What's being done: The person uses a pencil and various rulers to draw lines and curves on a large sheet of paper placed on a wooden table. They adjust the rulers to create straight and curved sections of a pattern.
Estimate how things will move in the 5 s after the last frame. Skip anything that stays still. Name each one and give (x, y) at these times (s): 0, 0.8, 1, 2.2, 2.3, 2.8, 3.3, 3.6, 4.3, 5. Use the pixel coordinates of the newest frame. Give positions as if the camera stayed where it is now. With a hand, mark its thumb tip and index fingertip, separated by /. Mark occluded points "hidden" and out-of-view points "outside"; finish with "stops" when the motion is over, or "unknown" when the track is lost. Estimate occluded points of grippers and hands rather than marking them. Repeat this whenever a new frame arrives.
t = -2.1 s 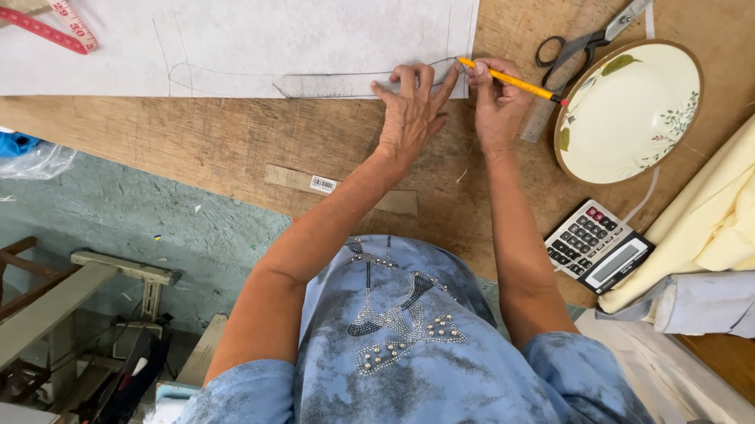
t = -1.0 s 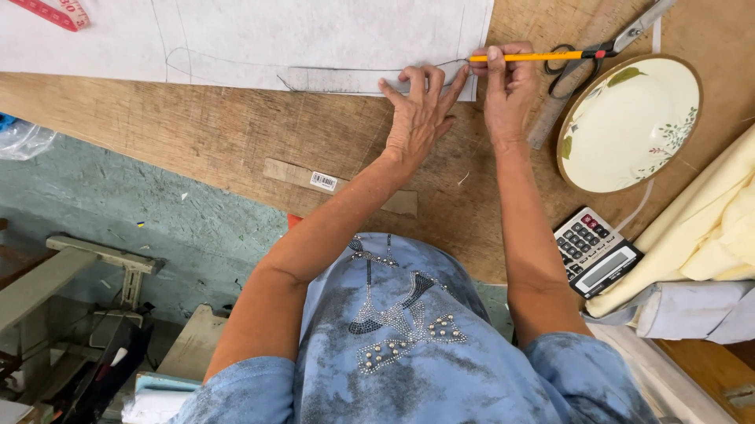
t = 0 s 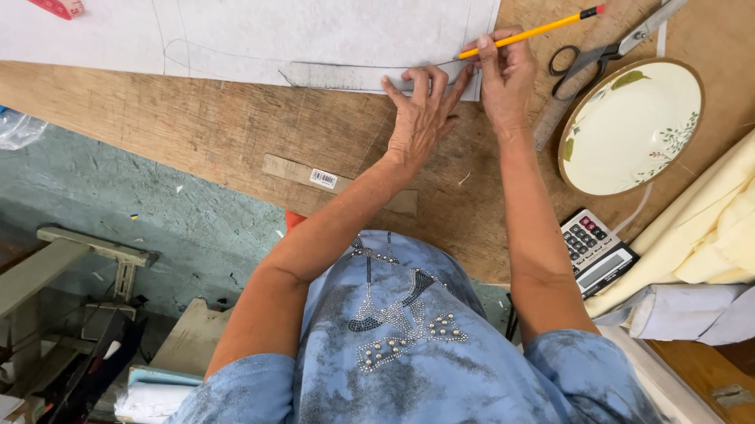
yellow pencil: (528, 33) (522, 35) (502, 34) (460, 115) (460, 114) (461, 112) (460, 111) (460, 109) (460, 109) (554, 51)
left hand: (460, 119)/(470, 65) (461, 118)/(469, 64) (461, 117)/(446, 69) (459, 118)/(469, 71) (461, 118)/(471, 70) (462, 117)/(472, 67) (457, 122)/(450, 67) (423, 127)/(412, 80) (404, 133)/(390, 82) (416, 129)/(408, 73)
right hand: (482, 37)/(483, 42) (473, 40)/(477, 45) (449, 45)/(454, 49) (480, 111)/(469, 92) (482, 109)/(472, 86) (483, 106)/(474, 81) (478, 102)/(472, 77) (475, 98)/(472, 75) (476, 99)/(472, 76) (521, 38)/(491, 56)

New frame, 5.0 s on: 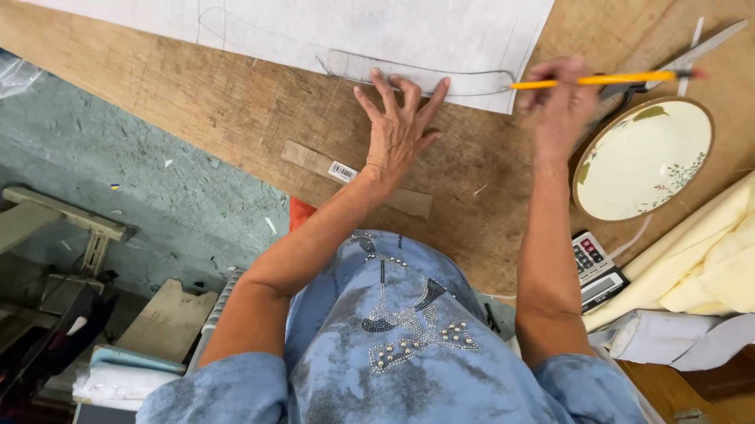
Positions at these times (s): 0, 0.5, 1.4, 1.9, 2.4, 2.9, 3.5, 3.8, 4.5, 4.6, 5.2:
yellow pencil: (602, 79) (546, 63) (481, 58) (431, 44) (566, 193) (455, 193) (392, 135) (388, 125) (405, 115) (405, 114) (439, 115)
left hand: (443, 136)/(448, 79) (444, 136)/(448, 79) (444, 136)/(445, 77) (447, 131)/(433, 79) (413, 109)/(446, 79) (413, 61)/(441, 80) (405, 61)/(453, 76) (404, 66)/(450, 81) (385, 93)/(447, 75) (386, 91)/(448, 76) (400, 74)/(442, 73)
right hand: (573, 62)/(536, 74) (494, 63)/(497, 64) (432, 62)/(437, 64) (385, 56)/(387, 58) (527, 167)/(531, 171) (433, 164)/(438, 166) (374, 95)/(378, 102) (368, 87)/(372, 95) (382, 81)/(384, 90) (379, 78)/(384, 87) (418, 80)/(420, 86)

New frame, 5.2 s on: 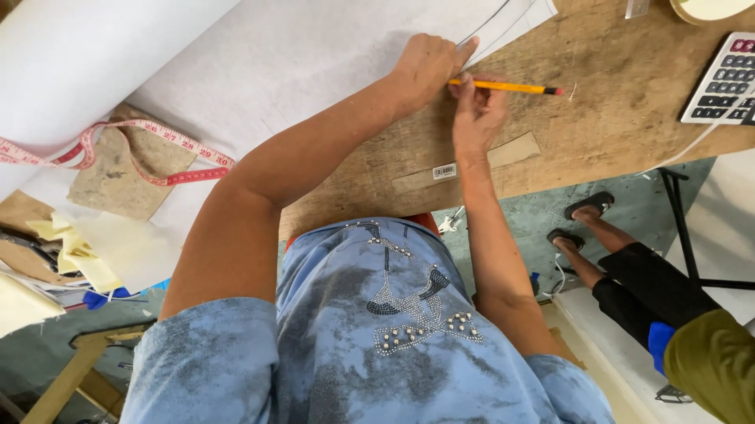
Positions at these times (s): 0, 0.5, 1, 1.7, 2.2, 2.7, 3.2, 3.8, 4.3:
yellow pencil: (504, 86) (520, 70) (559, 46) (559, 46) (596, 12) outside (608, 4) (543, 69) (534, 116)
left hand: (436, 68)/(470, 36) (429, 64)/(472, 35) (428, 75)/(474, 43) (484, 20)/(491, 21) (496, 30)/(501, 25) (466, 55)/(502, 29) (473, 40)/(501, 27) (478, 47)/(497, 28) (456, 70)/(479, 49)
right hand: (467, 76)/(471, 77) (483, 61)/(484, 65) (522, 36)/(524, 42) (523, 32)/(527, 37) outside/(561, 0) outside outside (520, 46)/(516, 51) (496, 104)/(498, 108)

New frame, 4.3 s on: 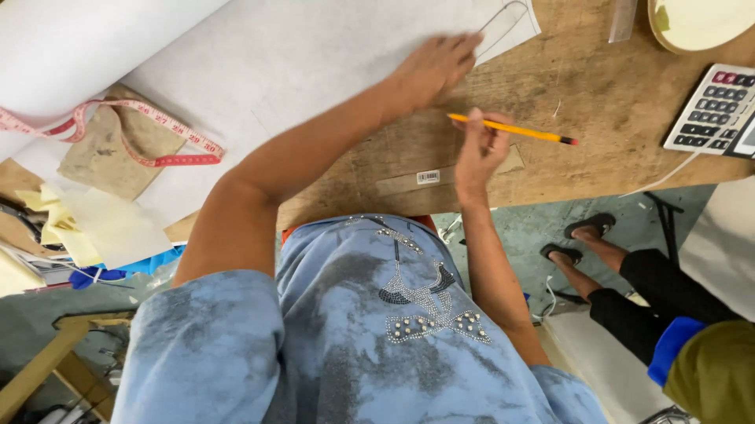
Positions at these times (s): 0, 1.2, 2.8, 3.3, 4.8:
yellow pencil: (512, 128) (476, 136) (443, 78) (471, 171) (353, 33)
white curved template strip: (484, 41) (439, 119) (423, 80) (484, 75) (484, 75)
brown cardboard template with barcode: (448, 174) (448, 174) (448, 174) (444, 173) (345, 63)
large white paper sheet: (301, 59) (301, 59) (256, 160) (318, 106) (256, 125)
left hand: (445, 81)/(467, 62) (376, 162)/(379, 157) (343, 101)/(322, 74) (383, 137)/(371, 104) (319, 134)/(337, 116)
right hand: (476, 114)/(478, 118) (474, 154)/(484, 148) (459, 80)/(446, 63) (478, 180)/(481, 154) (342, 80)/(364, 75)

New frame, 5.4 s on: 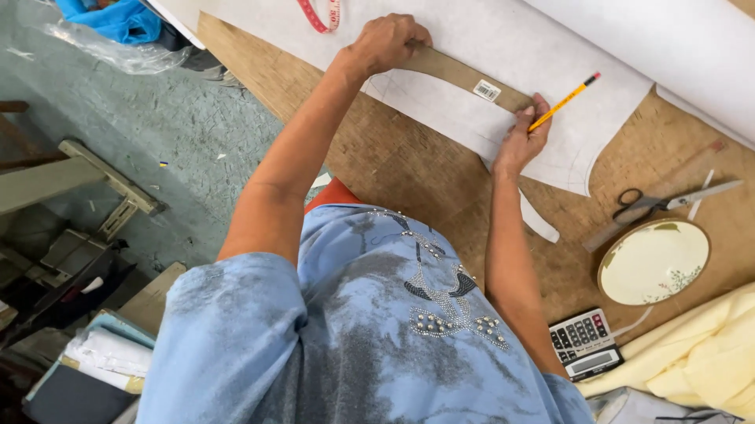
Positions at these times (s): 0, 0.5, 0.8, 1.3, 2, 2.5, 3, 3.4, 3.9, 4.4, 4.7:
yellow pencil: (563, 102) (540, 87) (539, 87) (542, 88) (546, 87) (553, 84) stops
left hand: (407, 48)/(426, 47) (420, 98)/(441, 68) (428, 96)/(440, 68) (425, 96)/(443, 73) stops
right hand: (531, 106)/(537, 95) (502, 106)/(540, 99) (509, 105)/(538, 102) (509, 108)/(539, 105) (510, 108)/(541, 106) (522, 105)/(546, 110) (521, 104)/(544, 110) (521, 105)/(544, 109) (525, 102)/(545, 106) (522, 101)/(546, 101) (520, 101)/(546, 100)

